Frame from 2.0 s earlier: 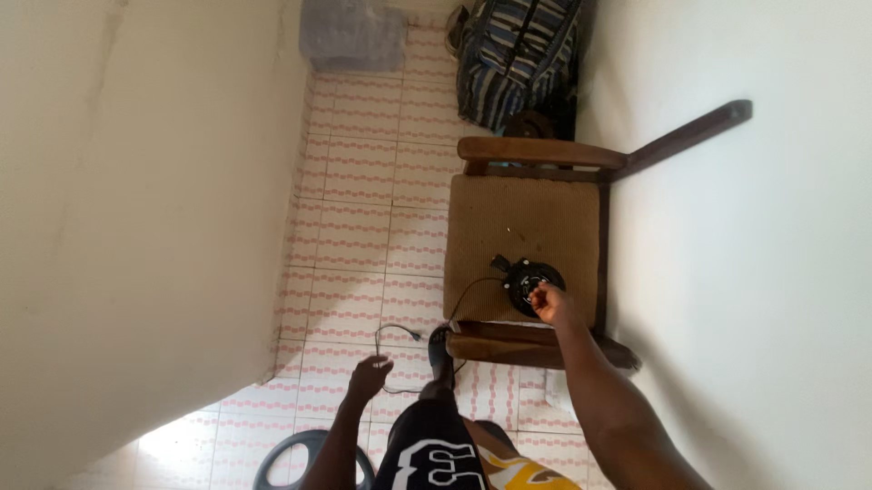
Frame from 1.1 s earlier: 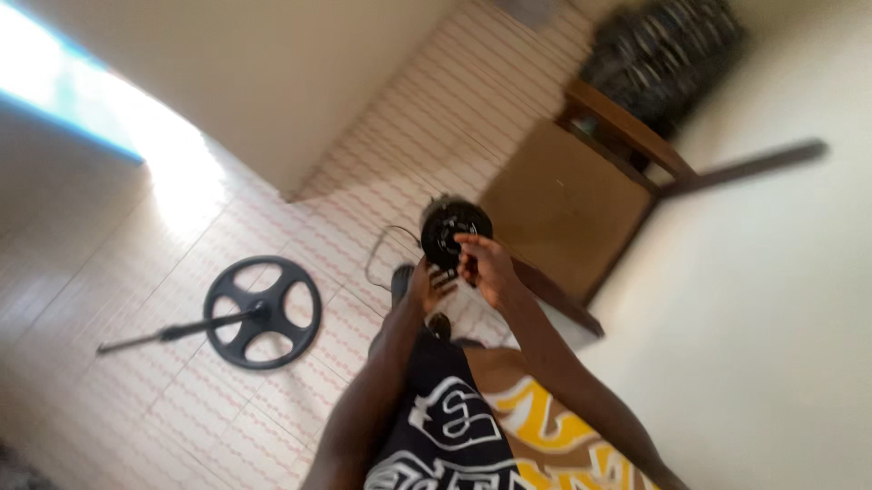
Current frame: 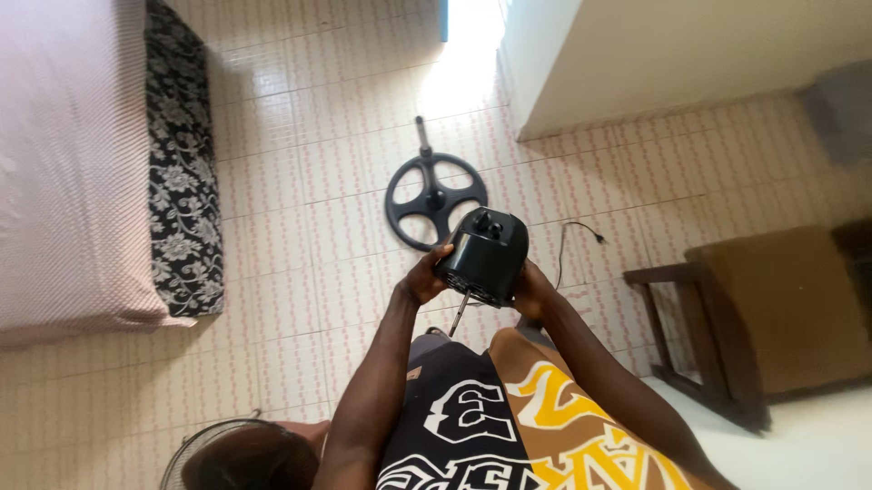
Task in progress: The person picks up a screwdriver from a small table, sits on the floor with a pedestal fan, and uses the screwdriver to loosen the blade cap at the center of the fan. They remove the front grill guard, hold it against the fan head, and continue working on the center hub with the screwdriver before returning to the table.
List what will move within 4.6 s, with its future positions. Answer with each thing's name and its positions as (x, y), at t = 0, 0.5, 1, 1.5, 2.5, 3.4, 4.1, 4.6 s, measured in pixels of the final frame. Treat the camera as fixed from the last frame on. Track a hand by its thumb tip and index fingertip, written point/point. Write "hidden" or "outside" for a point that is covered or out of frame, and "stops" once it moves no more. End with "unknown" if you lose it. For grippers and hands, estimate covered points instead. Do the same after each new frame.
black fan motor head: (485, 256) (425, 215) (406, 166) (376, 119) (386, 125) (414, 99) (429, 86) (438, 90)
left hand: (450, 243)/(470, 231) (410, 221)/(426, 181) (412, 142)/(418, 148) (413, 118)/(406, 137) (413, 132)/(415, 139) (430, 117)/(430, 129) stops
right hand: (511, 246)/(490, 255) (448, 194)/(420, 202) (445, 155)/(428, 158) (408, 150)/(401, 146) (416, 161)/(412, 156) (433, 129)/(433, 125) stops

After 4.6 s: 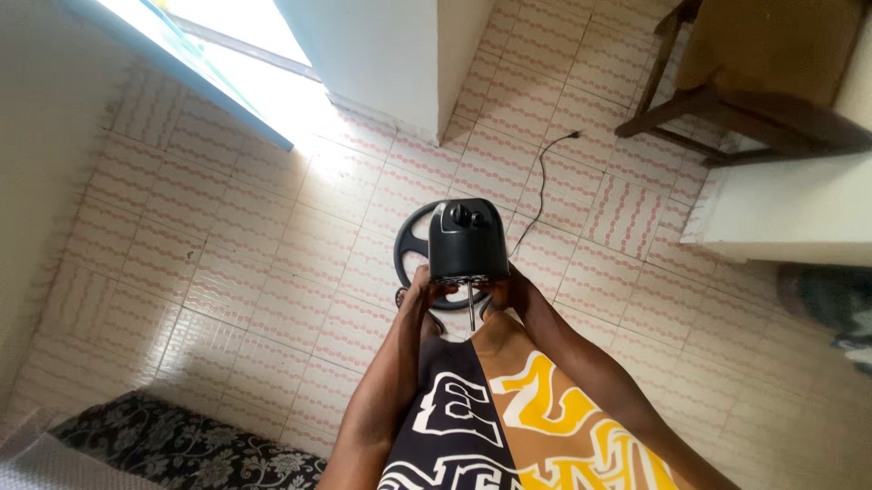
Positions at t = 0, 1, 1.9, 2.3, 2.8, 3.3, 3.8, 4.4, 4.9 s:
black fan motor head: (467, 244) (468, 252) (483, 256) (453, 259) (453, 259) (453, 259) hidden hidden hidden
left hand: (454, 255)/(459, 262) (439, 258)/(450, 263) (426, 231)/(434, 239) (397, 275)/(401, 274) (484, 427)/(483, 416) outside outside outside outside
right hand: (471, 251)/(460, 249) (516, 209)/(497, 212) (530, 232)/(513, 235) (504, 243)/(500, 252) (490, 305)/(492, 301) (537, 436)/(536, 427) outside outside outside

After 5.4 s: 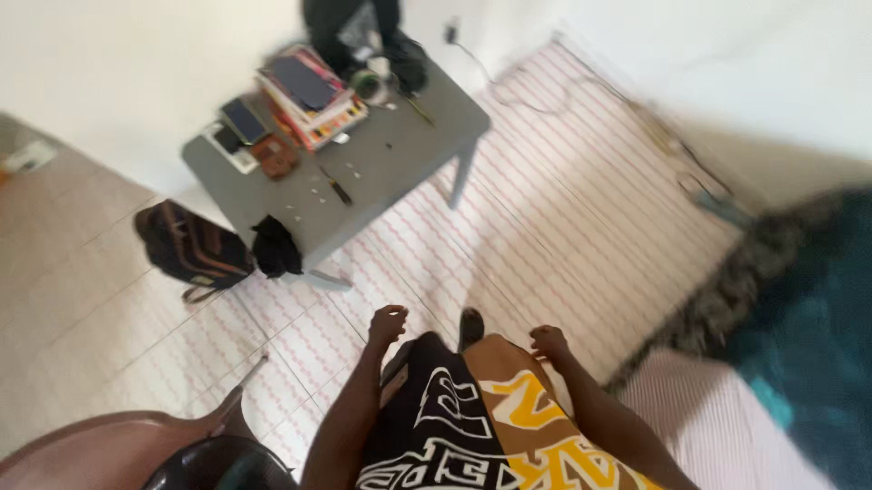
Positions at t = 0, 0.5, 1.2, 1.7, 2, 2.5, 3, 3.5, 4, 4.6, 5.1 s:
black and yellow screwdriver: (337, 188) (337, 188) (337, 188) (337, 188) (337, 188) (337, 188) (337, 188) (324, 191) (350, 161) (383, 172) (382, 301)
left hand: (412, 306)/(409, 307) (371, 229)/(366, 227) (347, 174)/(346, 186) (394, 141)/(386, 143) (350, 158)/(341, 155) (341, 166)/(341, 170) (332, 155)/(335, 155) (333, 179)/(324, 194) (357, 146)/(353, 155) (384, 214)/(377, 218) (390, 362)/(380, 365)
right hand: (526, 324)/(526, 326) (488, 223)/(488, 224) (434, 165)/(435, 171) (374, 125)/(372, 144) (377, 131)/(387, 142) (404, 129)/(403, 141) (394, 132)/(393, 142) (378, 132)/(384, 145) (364, 128)/(362, 144) (359, 172)/(372, 175) (365, 318)/(387, 323)

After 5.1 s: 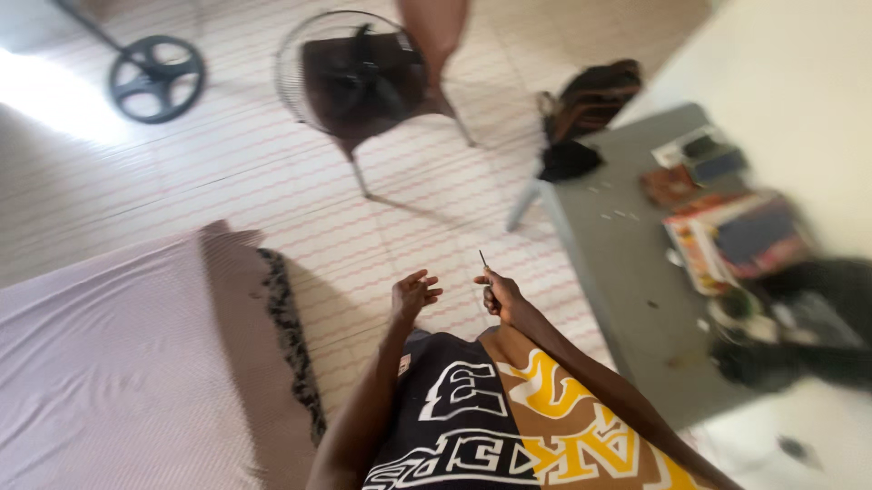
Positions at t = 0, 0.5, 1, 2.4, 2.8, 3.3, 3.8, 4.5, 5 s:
black and yellow screwdriver: (488, 276) (313, 219) (197, 88) outside outside outside outside outside outside
left hand: (431, 266)/(432, 257) (303, 233)/(314, 238) (198, 143)/(212, 151) outside outside outside outside outside outside
right hand: (478, 257)/(466, 275) (333, 208)/(334, 230) (224, 102)/(227, 123) outside outside outside outside outside outside

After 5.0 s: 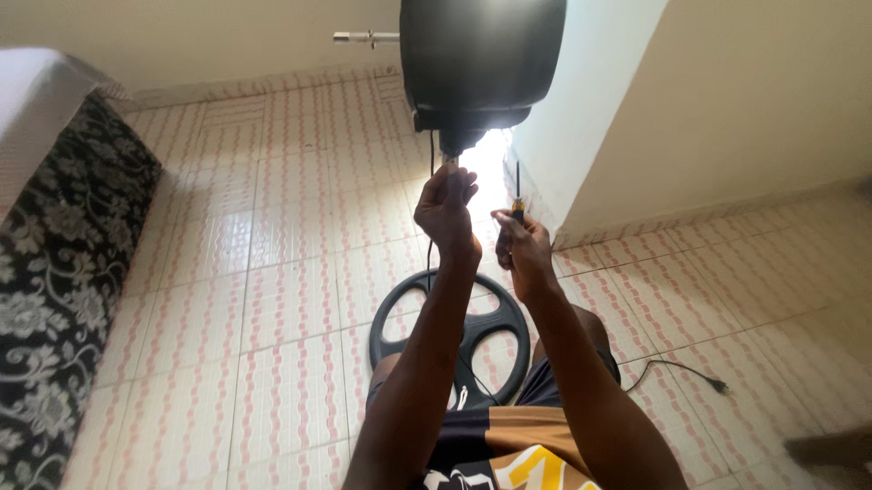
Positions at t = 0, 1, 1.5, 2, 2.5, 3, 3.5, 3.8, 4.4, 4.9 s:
black and yellow screwdriver: (518, 207) (506, 205) (484, 167) (487, 162) (486, 165) (488, 161) (487, 165) (511, 193) (519, 204) (505, 172)
left hand: (457, 172)/(452, 166) (453, 168)/(451, 166) (448, 165)/(442, 165) (444, 167)/(437, 157) (444, 171)/(440, 167) (454, 183)/(455, 171) (438, 178)/(451, 168) (433, 176)/(446, 175) (433, 175)/(448, 174) (431, 172)/(450, 168)
right hand: (498, 217)/(492, 216) (488, 215)/(483, 214) (468, 175)/(455, 172) (463, 173)/(458, 171) (465, 172)/(462, 173) (457, 171)/(460, 173) (461, 174)/(459, 172) (494, 198)/(487, 194) (495, 203)/(487, 209) (476, 177)/(474, 177)

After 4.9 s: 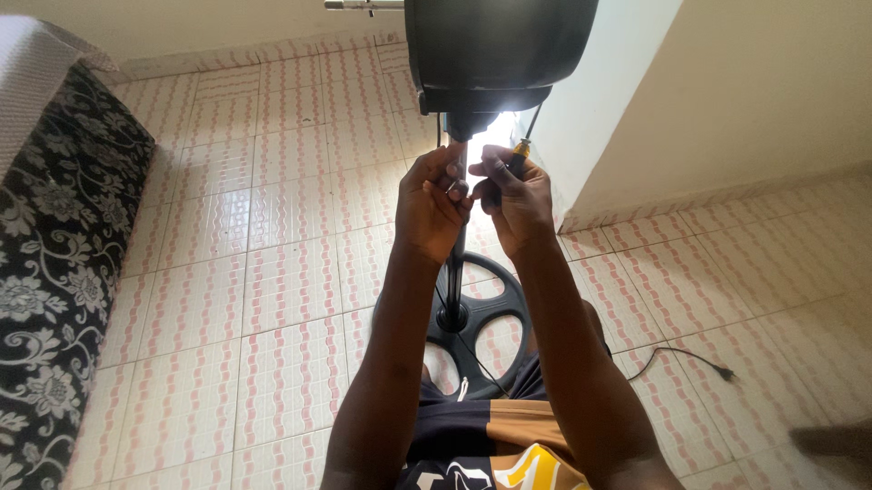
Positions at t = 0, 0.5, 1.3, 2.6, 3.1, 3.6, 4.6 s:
black and yellow screwdriver: (522, 151) (519, 142) (516, 147) (519, 191) (518, 184) (510, 184) (505, 178)
left hand: (439, 151)/(460, 146) (441, 151)/(451, 165) (442, 149)/(450, 158) (461, 150)/(464, 142) (463, 147)/(467, 136) (459, 147)/(465, 138) (455, 151)/(462, 139)
right hand: (489, 156)/(486, 155) (474, 152)/(478, 154) (469, 142)/(471, 148) (504, 187)/(513, 188) (514, 189)/(520, 175) (505, 186)/(513, 175) (518, 177)/(531, 160)

